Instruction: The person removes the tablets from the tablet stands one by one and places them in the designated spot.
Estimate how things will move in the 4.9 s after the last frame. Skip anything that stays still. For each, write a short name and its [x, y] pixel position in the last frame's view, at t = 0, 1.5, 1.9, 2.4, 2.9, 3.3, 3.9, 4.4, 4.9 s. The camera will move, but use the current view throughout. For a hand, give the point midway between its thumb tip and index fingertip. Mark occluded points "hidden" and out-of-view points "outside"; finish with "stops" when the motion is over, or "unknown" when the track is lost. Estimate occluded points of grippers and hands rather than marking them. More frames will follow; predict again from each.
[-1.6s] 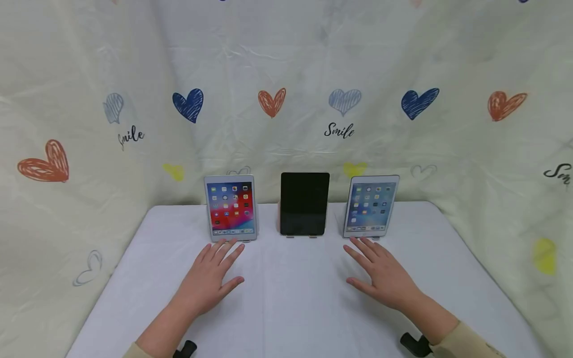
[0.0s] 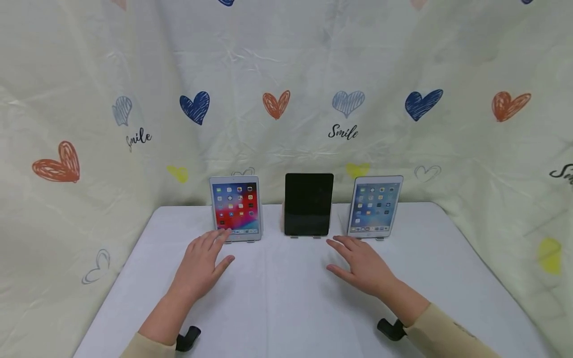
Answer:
right hand: [335, 256] [309, 237] [303, 233] [295, 231] [290, 227] [284, 223] [270, 215] [264, 207] [263, 206]

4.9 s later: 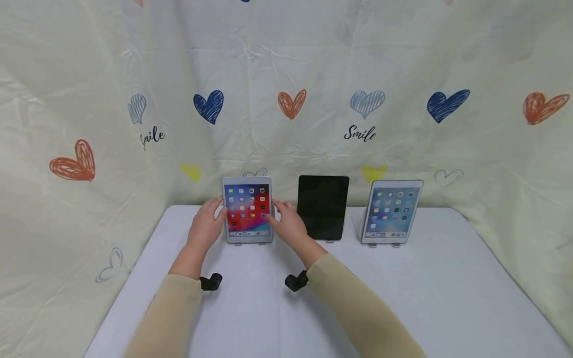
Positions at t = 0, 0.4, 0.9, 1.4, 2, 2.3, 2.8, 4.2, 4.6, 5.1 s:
white tablet with red wallpaper: [247, 209] [246, 213] [246, 213] [247, 214] [252, 221] [253, 231] [250, 251] [242, 277] [239, 283] [238, 288]
left hand: [230, 203] [229, 206] [228, 209] [228, 207] [231, 212] [232, 219] [230, 236] [223, 263] [222, 267] [223, 273]
right hand: [276, 208] [276, 210] [277, 210] [279, 209] [287, 213] [287, 222] [283, 241] [272, 265] [270, 270] [270, 277]

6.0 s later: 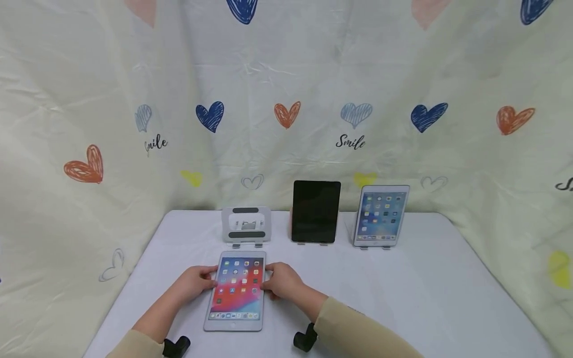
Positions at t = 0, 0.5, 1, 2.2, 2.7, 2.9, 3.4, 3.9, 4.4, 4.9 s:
left hand: [224, 277] [223, 279] [223, 276] [260, 249] [275, 240] [276, 238] [283, 231] [289, 221] [293, 211] [302, 202]
right hand: [269, 279] [270, 279] [273, 278] [313, 263] [340, 250] [345, 246] [350, 239] [349, 225] [346, 212] [342, 203]

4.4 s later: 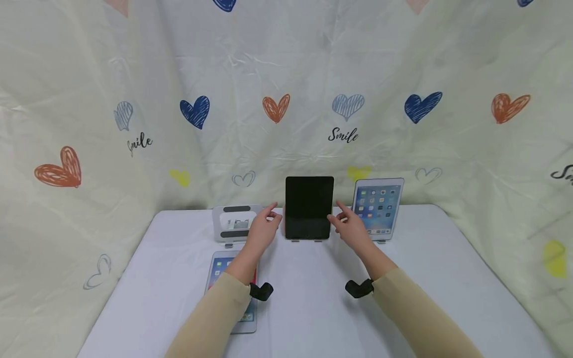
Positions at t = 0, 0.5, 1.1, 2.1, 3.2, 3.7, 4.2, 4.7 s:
black tablet: [309, 208] [309, 208] [309, 208] [309, 209] [310, 209] [314, 212] [314, 219] [312, 231]
left hand: [286, 208] [295, 199] [295, 201] [294, 202] [294, 203] [298, 203] [296, 211] [294, 219]
right hand: [340, 208] [336, 198] [336, 199] [341, 201] [341, 200] [346, 203] [347, 209] [346, 219]

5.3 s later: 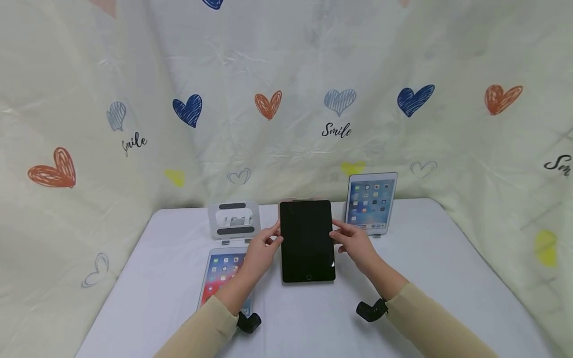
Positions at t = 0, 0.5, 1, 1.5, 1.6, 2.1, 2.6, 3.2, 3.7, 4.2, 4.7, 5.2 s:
black tablet: [307, 241] [307, 250] [307, 259] [310, 266] [310, 267] [311, 275] [311, 277] stops
left hand: [289, 229] [288, 240] [289, 248] [292, 255] [292, 258] [293, 269] [293, 275] [293, 276] [293, 277] [293, 277] [291, 271] [295, 258]
right hand: [339, 226] [338, 235] [338, 243] [340, 250] [340, 251] [338, 259] [338, 262] [338, 264] [338, 267] [338, 267] [342, 262] [350, 257]

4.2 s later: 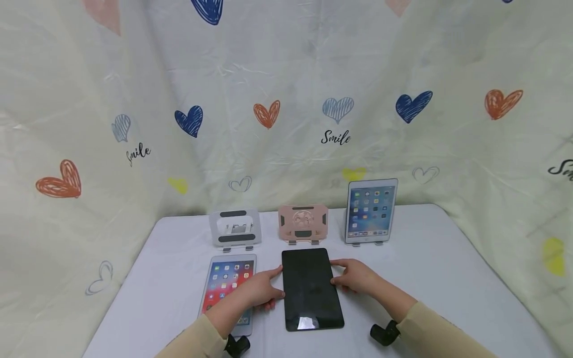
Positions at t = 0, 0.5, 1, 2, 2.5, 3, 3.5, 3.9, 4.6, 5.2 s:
left hand: [292, 284] [291, 278] [294, 265] [323, 238] [337, 224] [349, 218] [350, 210] [357, 209] stops
right hand: [338, 274] [343, 269] [350, 264] [376, 244] [396, 230] [403, 216] [403, 207] [401, 202] [404, 205] [408, 206]

